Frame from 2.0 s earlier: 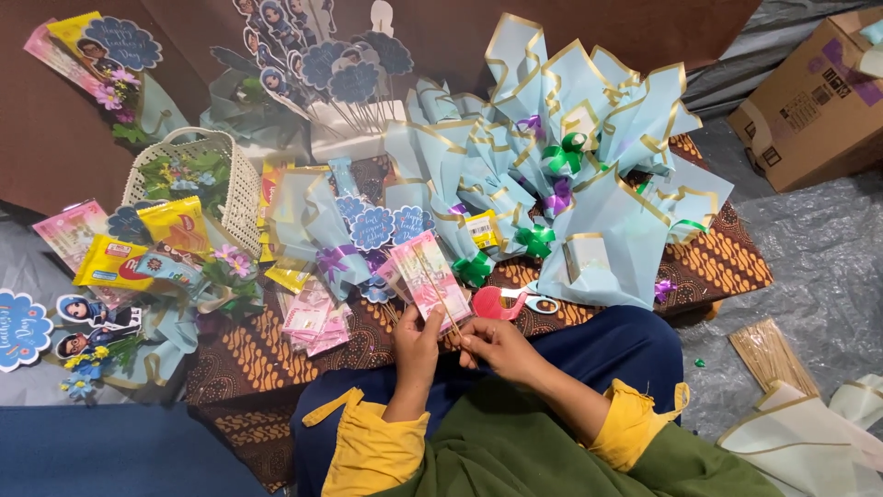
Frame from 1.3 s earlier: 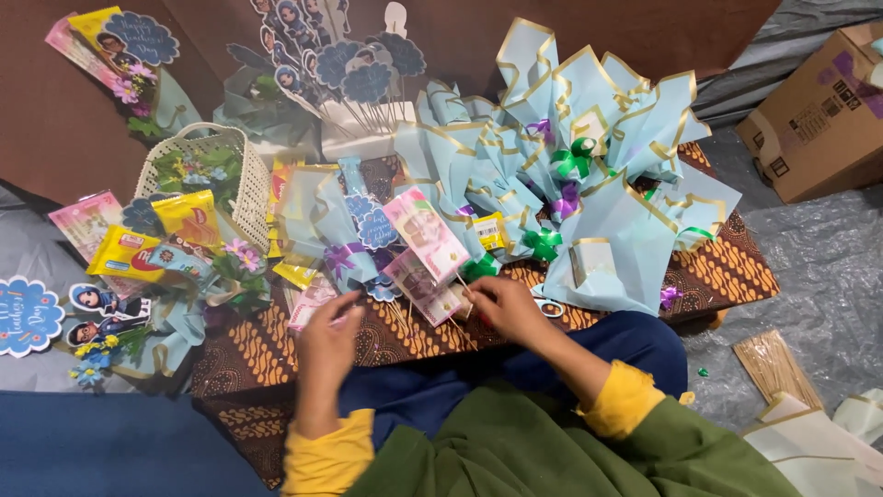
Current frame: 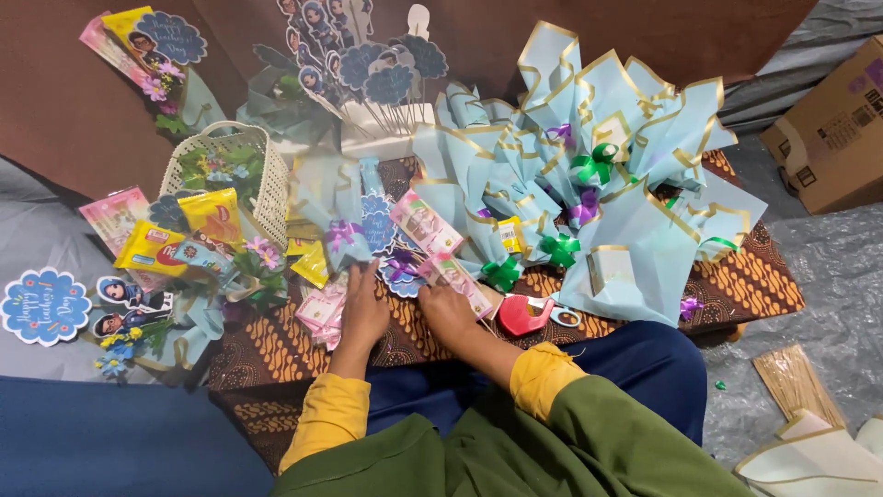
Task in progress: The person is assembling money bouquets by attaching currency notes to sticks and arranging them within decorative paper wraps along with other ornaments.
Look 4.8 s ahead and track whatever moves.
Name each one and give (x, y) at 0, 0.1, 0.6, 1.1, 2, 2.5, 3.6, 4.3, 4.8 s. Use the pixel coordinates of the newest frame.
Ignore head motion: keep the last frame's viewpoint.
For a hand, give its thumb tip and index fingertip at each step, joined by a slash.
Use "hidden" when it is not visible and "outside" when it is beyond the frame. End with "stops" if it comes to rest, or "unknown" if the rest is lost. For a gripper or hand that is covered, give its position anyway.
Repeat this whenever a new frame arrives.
pink banknote on a stick: (458, 283) (458, 283) (458, 283) (458, 283) (458, 283) (458, 283) (458, 283) (458, 283) (472, 268)
cartoon teacher cutout on a stick: hidden hidden (402, 262) (411, 261) (409, 242) (402, 239) hidden hidden hidden
blue cloud-shaped greeting topper on a stick: (375, 231) (375, 231) (375, 231) (380, 234) (381, 241) (388, 248) stops
left hand: (377, 304)/(375, 260) (372, 301)/(367, 256) (404, 318)/(420, 285) (406, 317)/(413, 308) (396, 322)/(395, 314) (428, 330)/(427, 319) (412, 314)/(404, 314) (358, 246)/(310, 225) (379, 256)/(324, 241)
right hand: (430, 298)/(431, 299) (432, 294)/(435, 294) (439, 274)/(429, 261) (445, 264)/(441, 259) (437, 273)/(437, 275) (425, 274)/(429, 274) (447, 278)/(450, 271) (526, 383)/(519, 378) (472, 333)/(486, 333)

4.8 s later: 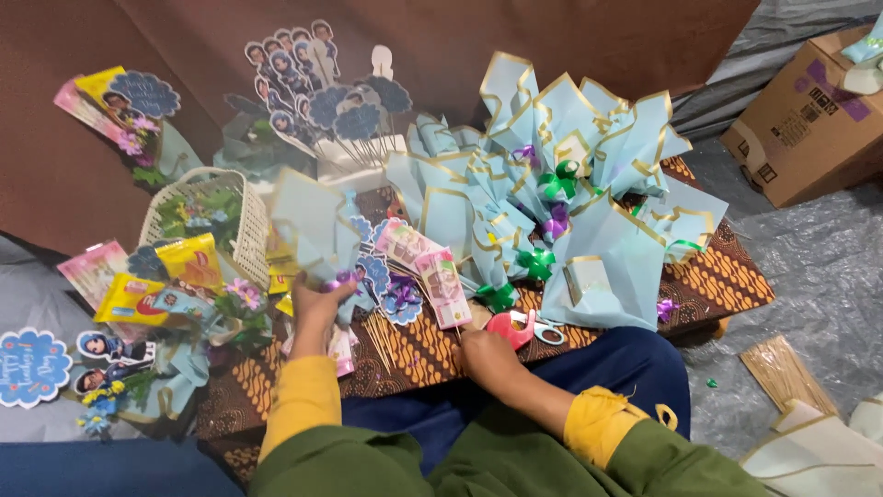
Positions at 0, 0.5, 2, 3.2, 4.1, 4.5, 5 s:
pink banknote on a stick: (443, 287) (451, 282) (426, 288) (391, 294) (377, 289) stops
light blue gold-edged bouquet wrap with purple bow: (316, 235) (357, 254) (441, 302) (441, 305) (439, 295) (436, 289) (437, 287)
left hand: (359, 283)/(304, 272) (406, 304)/(393, 301) (443, 338)/(421, 309) (450, 349)/(432, 310) (459, 354)/(439, 315) stops
right hand: (458, 352)/(472, 350) (464, 341)/(472, 339) (427, 313)/(438, 326) (424, 315)/(426, 320) stops

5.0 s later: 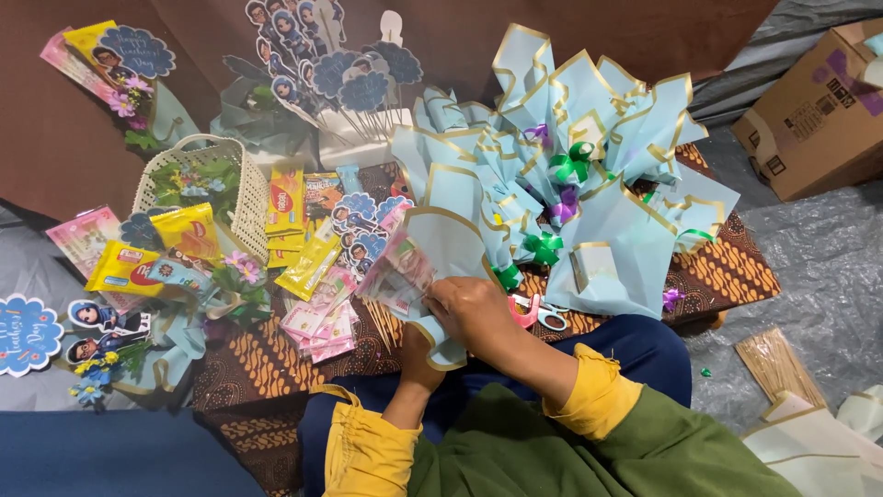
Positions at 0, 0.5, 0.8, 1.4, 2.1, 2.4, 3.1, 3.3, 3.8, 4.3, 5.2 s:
pink banknote on a stick: (396, 218) (396, 218) (396, 218) (396, 218) (396, 218) (396, 218) (396, 218) (396, 218) (396, 218) (408, 228) (373, 194)
pink banknote on a stick: (400, 273) (408, 267) (407, 264) (407, 266) (411, 275) (408, 282) (409, 280) (397, 273) (224, 294) (250, 280) (343, 274)
light blue gold-edged bouquet wrap with purple bow: (446, 269) (454, 268) (451, 286) (459, 298) (464, 306) (462, 307) (454, 309) (448, 307) (287, 276) (305, 270) (376, 272)
left hand: (470, 340)/(451, 301) (473, 343)/(452, 304) (475, 342)/(455, 303) (475, 351)/(460, 317) (476, 357)/(456, 326) (477, 355)/(454, 325) (466, 355)/(452, 316) (443, 344)/(424, 308) (368, 323)/(339, 299) (379, 323)/(348, 299) (422, 309)/(406, 295)
right hand: (431, 292)/(439, 304) (445, 298)/(451, 302) (454, 268)/(450, 251) (424, 281)/(426, 272) (428, 286)/(427, 280) (425, 294)/(426, 288) (406, 304)/(407, 274) (402, 293)/(403, 257) (438, 218)/(443, 210) (451, 259)/(456, 258) (390, 256)/(398, 249)

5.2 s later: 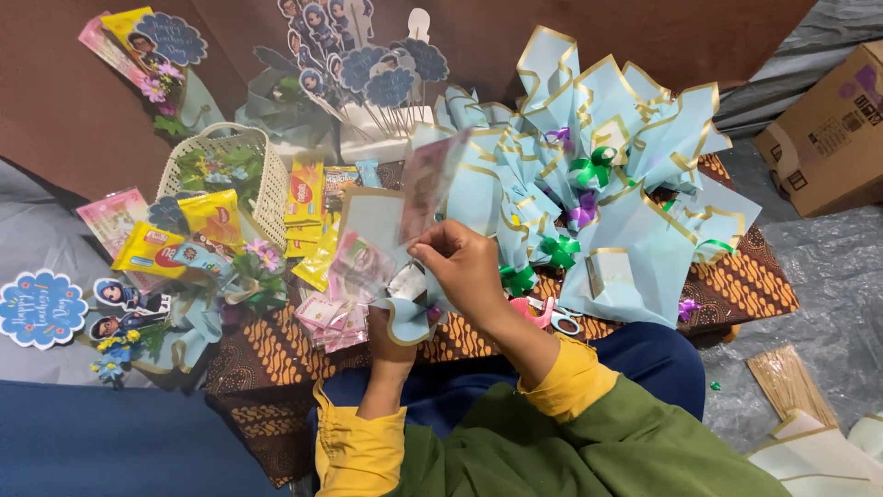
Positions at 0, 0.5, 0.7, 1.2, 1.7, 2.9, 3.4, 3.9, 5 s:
pink banknote on a stick: (430, 186) (435, 205) (450, 197) (466, 189) (460, 193) (528, 227) (496, 226) (492, 226) (529, 240)
pink banknote on a stick: (362, 266) (373, 269) (387, 264) (391, 264) (386, 268) (411, 257) (402, 260) (409, 258) (419, 258)
light blue gold-edged bouquet wrap with purple bow: (393, 266) (404, 277) (409, 277) (418, 276) (416, 277) (454, 289) (448, 289) (451, 288) (460, 298)
left hand: (438, 305)/(422, 290) (414, 307)/(424, 311) (430, 311)/(421, 303) (443, 312)/(415, 285) (443, 322)/(431, 307) (465, 350)/(445, 326) (454, 348)/(432, 318) (448, 346)/(428, 295) (474, 359)/(444, 309)
right hand: (410, 251)/(418, 245) (420, 259)/(423, 260) (426, 256)/(434, 258) (435, 253)/(442, 257) (437, 259)/(442, 261) (482, 229)/(497, 212) (478, 257)/(482, 246) (482, 258)/(487, 257) (484, 253)/(491, 248)

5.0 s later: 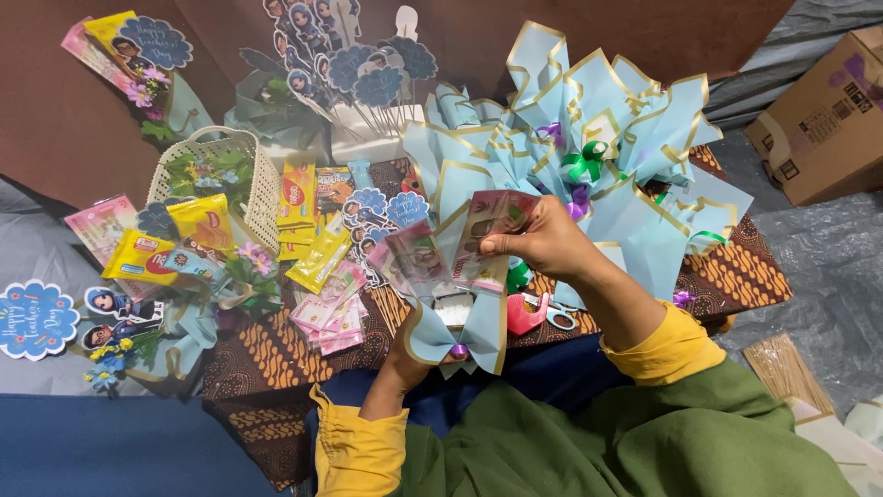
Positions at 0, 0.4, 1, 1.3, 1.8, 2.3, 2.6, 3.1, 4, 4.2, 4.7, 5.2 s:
pink banknote on a stick: (491, 240) (484, 243) (488, 253) (481, 248) (412, 222) (456, 236) (434, 226) (404, 213) (254, 195) (241, 197) (299, 203) (366, 205)
pink banknote on a stick: (413, 258) (412, 258) (407, 254) (411, 255) (354, 256) (394, 254) (392, 258) (350, 246) (216, 258) (206, 260) (258, 263) (323, 261)
light blue gold-edged bouquet wrap with purple bow: (454, 297) (454, 300) (449, 302) (452, 300) (409, 281) (439, 291) (440, 300) (400, 279) (289, 264) (282, 264) (322, 270) (372, 273)
cartoon teacher cutout on a stick: (360, 214) (360, 214) (360, 214) (360, 214) (360, 214) (360, 214) (360, 214) (360, 214) (360, 214) (365, 208) (367, 207) (400, 190)
left hand: (470, 357)/(439, 309) (437, 310)/(444, 306) (478, 364)/(448, 322) (479, 370)/(448, 316) (444, 340)/(423, 314) (454, 346)/(441, 303) (470, 347)/(445, 310) (456, 333)/(417, 300) (356, 288)/(336, 291) (350, 285)/(335, 290) (387, 305)/(364, 295) (415, 309)/(396, 291)
right hand: (475, 252)/(482, 247) (468, 254)/(471, 249) (473, 264)/(478, 262) (471, 261)/(475, 258) (489, 223)/(487, 204) (428, 267)/(463, 178) (409, 248)/(413, 167) (449, 241)/(468, 189) (427, 233)/(425, 230) (432, 232)/(430, 231) (435, 216)/(436, 210) (391, 264)/(397, 262)

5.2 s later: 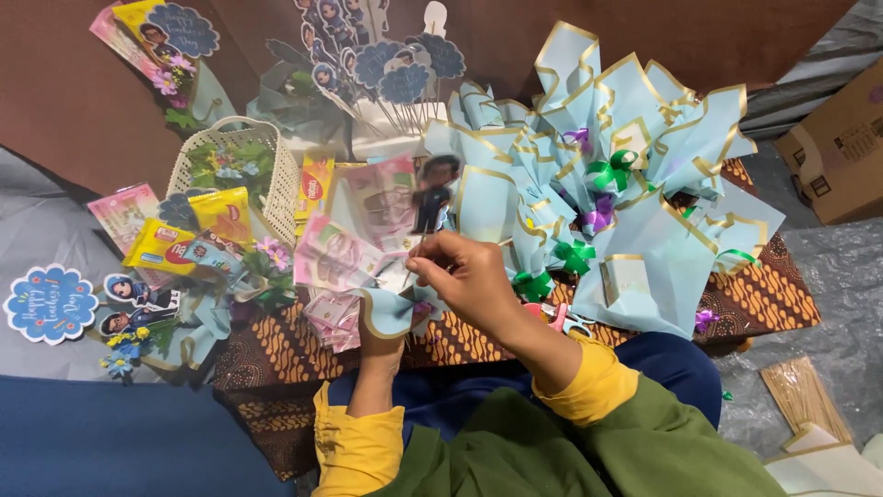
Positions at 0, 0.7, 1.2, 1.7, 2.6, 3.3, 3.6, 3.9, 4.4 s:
pink banknote on a stick: (384, 202) (394, 201) (409, 197) (412, 198) (411, 206) (441, 194) stops
pink banknote on a stick: (338, 255) (343, 251) (343, 260) (338, 254) (340, 255) (367, 250) stops
light blue gold-edged bouquet wrap with purple bow: (386, 269) (392, 272) (392, 276) (395, 281) (395, 282) (424, 286) stops
cartoon teacher cutout on a stick: (435, 192) (399, 182) (356, 208) (370, 223) (376, 248) (398, 248) (399, 243) stops
left hand: (428, 307)/(409, 289) (402, 287)/(404, 271) (416, 293)/(411, 273) (398, 308)/(393, 290) (426, 302)/(415, 278) (440, 324)/(421, 305) (444, 326)/(427, 306) (444, 329)/(424, 294) (433, 321)/(419, 298)
right hand: (410, 263)/(415, 261) (403, 251)/(404, 246) (397, 257)/(390, 257) (404, 264)/(401, 270) (414, 283)/(410, 283) (404, 257)/(416, 255) stops

